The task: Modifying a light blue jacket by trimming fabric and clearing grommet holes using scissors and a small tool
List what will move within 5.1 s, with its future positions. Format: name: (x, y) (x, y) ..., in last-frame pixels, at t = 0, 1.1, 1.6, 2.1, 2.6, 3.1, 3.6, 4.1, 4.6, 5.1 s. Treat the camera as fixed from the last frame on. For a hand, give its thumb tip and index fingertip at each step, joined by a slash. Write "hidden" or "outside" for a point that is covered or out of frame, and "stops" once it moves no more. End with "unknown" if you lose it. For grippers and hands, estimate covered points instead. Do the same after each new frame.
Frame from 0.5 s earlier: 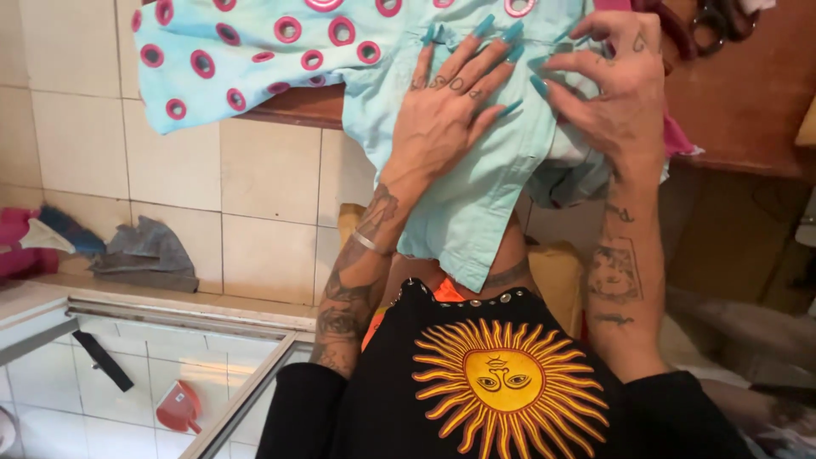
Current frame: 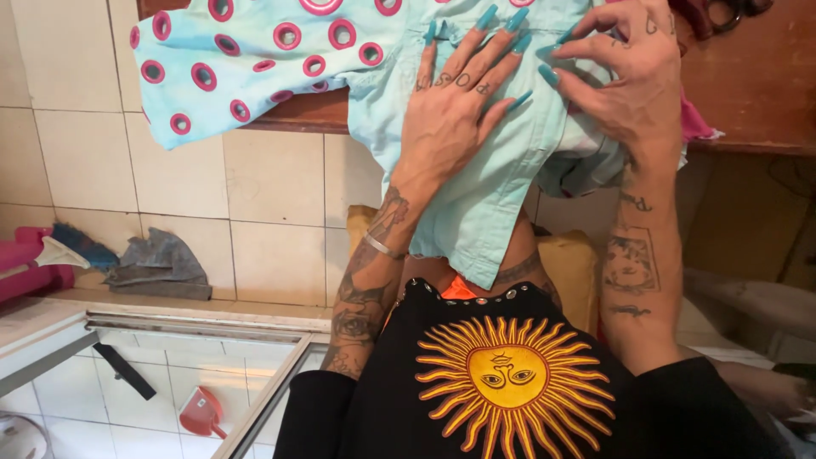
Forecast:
light blue jacket with pink grommets: (414, 92) (414, 92) (414, 92) (414, 92) (414, 92) (418, 100) (420, 101) (424, 100) (428, 100) (430, 103)
left hand: (513, 99)/(517, 53) (511, 99)/(517, 50) (512, 98)/(518, 50) (507, 93)/(498, 28) (182, 222)/(178, 173) (375, 201)/(368, 175) (518, 158)/(510, 121) (514, 140)/(505, 79) (507, 159)/(494, 73) (502, 159)/(495, 73)
right hand: (559, 58)/(558, 54) (556, 59)/(555, 54) (557, 60)/(556, 55) (583, 41)/(607, 1) (629, 36)/(606, 16) (629, 57)/(587, 42) (609, 82)/(549, 88) (586, 89)/(538, 96) (583, 86)/(534, 99) (577, 93)/(532, 98)

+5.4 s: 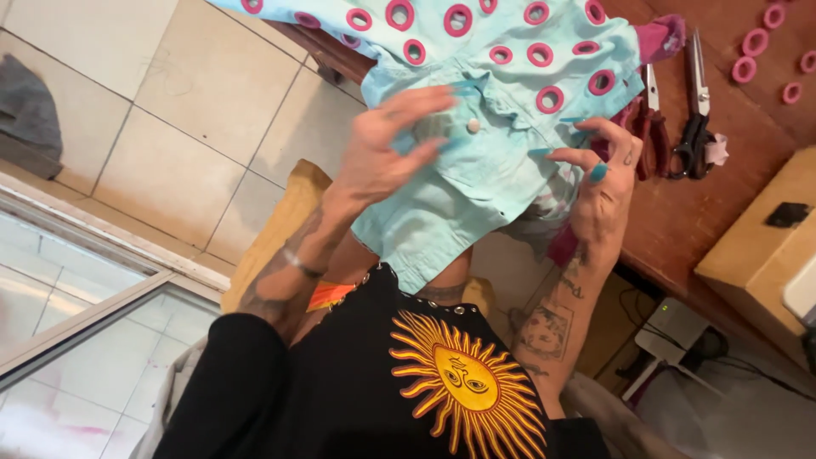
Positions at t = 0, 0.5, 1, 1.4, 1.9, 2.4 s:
light blue jacket with pink grommets: (459, 108) (459, 108) (459, 108) (457, 94) (461, 115) (465, 139)
left hand: (450, 144)/(454, 99) (297, 119)/(299, 108) (314, 113)/(301, 88) (471, 58)/outside unknown
right hand: (602, 165)/(546, 154) (598, 166)/(545, 153) (596, 169)/(544, 154) (591, 163)/(548, 158) (619, 116)/(717, 144) (609, 148)/(663, 147)

